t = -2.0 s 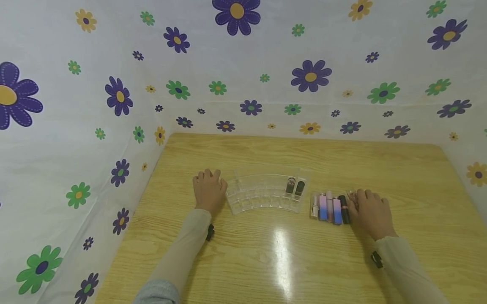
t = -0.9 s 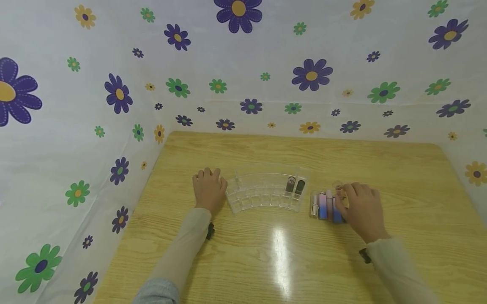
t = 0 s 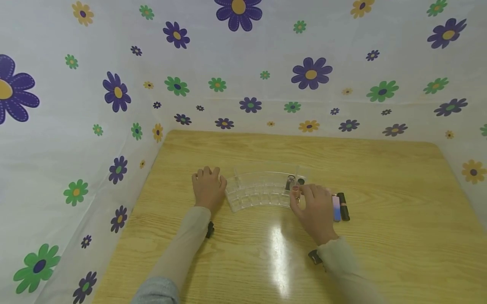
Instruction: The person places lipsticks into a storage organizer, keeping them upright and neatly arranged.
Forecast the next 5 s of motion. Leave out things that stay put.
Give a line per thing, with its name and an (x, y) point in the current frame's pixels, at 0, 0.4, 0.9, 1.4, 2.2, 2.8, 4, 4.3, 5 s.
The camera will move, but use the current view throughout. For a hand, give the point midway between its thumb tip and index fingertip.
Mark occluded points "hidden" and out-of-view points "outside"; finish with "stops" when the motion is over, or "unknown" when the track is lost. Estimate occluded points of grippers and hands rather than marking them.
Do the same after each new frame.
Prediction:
rose-gold lipstick with clear cap: (296, 190) (287, 185) (282, 183) stops
right hand: (286, 190) (276, 184) (270, 182) (272, 181) (271, 181) (270, 183) (267, 201) (270, 208) (318, 203)

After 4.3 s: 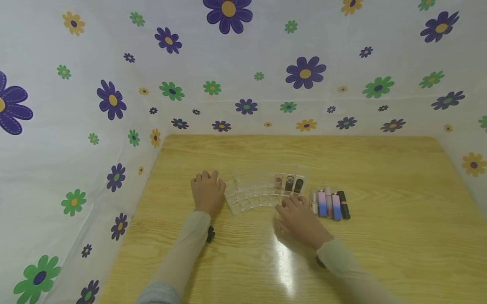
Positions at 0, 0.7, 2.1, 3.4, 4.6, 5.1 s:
black lipstick with copper band: (344, 205) (344, 205) (342, 200) (348, 197) (328, 183) (298, 183)
right hand: (269, 209) (317, 202) (331, 196) (336, 194) (317, 183) (288, 184)

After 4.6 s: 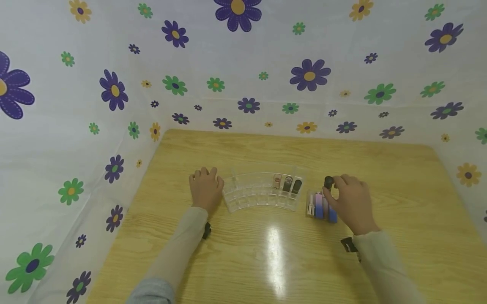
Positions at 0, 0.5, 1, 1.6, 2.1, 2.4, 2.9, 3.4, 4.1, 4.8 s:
black lipstick with copper band: (329, 185) (298, 184) (270, 185) (248, 181) stops
right hand: (316, 185) (288, 184) (259, 186) (240, 180) (238, 180) (238, 181) (239, 182) (243, 186) (264, 202) (318, 206)

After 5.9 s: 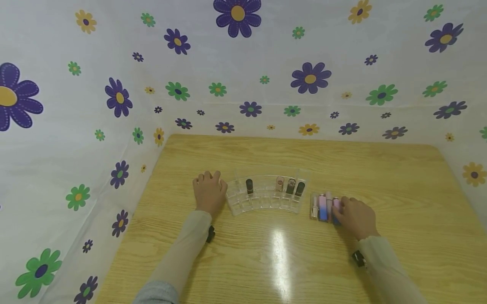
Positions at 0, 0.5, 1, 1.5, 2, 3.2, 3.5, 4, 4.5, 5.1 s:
pink-blue gradient lipstick: (336, 210) (341, 206) (341, 207) (342, 206) (338, 199) (310, 205) (300, 204) (284, 205) (274, 208) (272, 196)
right hand: (325, 205) (328, 203) (330, 206) (331, 205) (326, 197) (298, 200) (287, 199) (273, 202) (264, 202) (261, 193)

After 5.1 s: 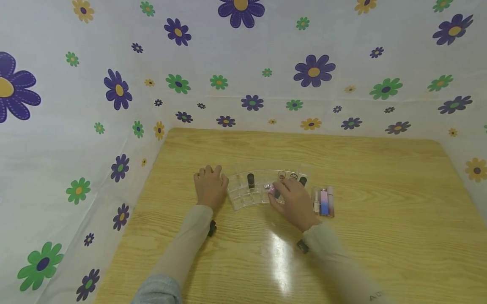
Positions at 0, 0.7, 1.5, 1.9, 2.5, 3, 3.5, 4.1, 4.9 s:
pink-blue gradient lipstick: (273, 191) (273, 179) (270, 177) (269, 176) (271, 181) stops
right hand: (263, 188) (262, 177) (261, 175) (262, 176) (262, 176) (262, 177) (259, 193) (269, 209) (321, 194)

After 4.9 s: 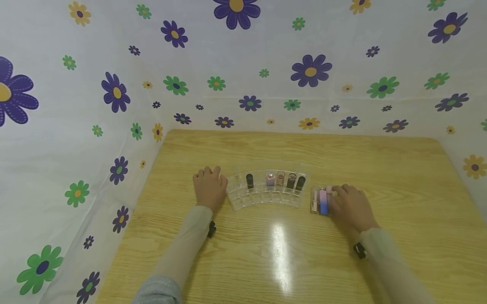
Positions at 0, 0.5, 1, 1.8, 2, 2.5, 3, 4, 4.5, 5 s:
slim pale pink lip gloss: (330, 199) (330, 196) (334, 196) (339, 196) (339, 196) (338, 194) (334, 193) (334, 194) (331, 194) (330, 192)

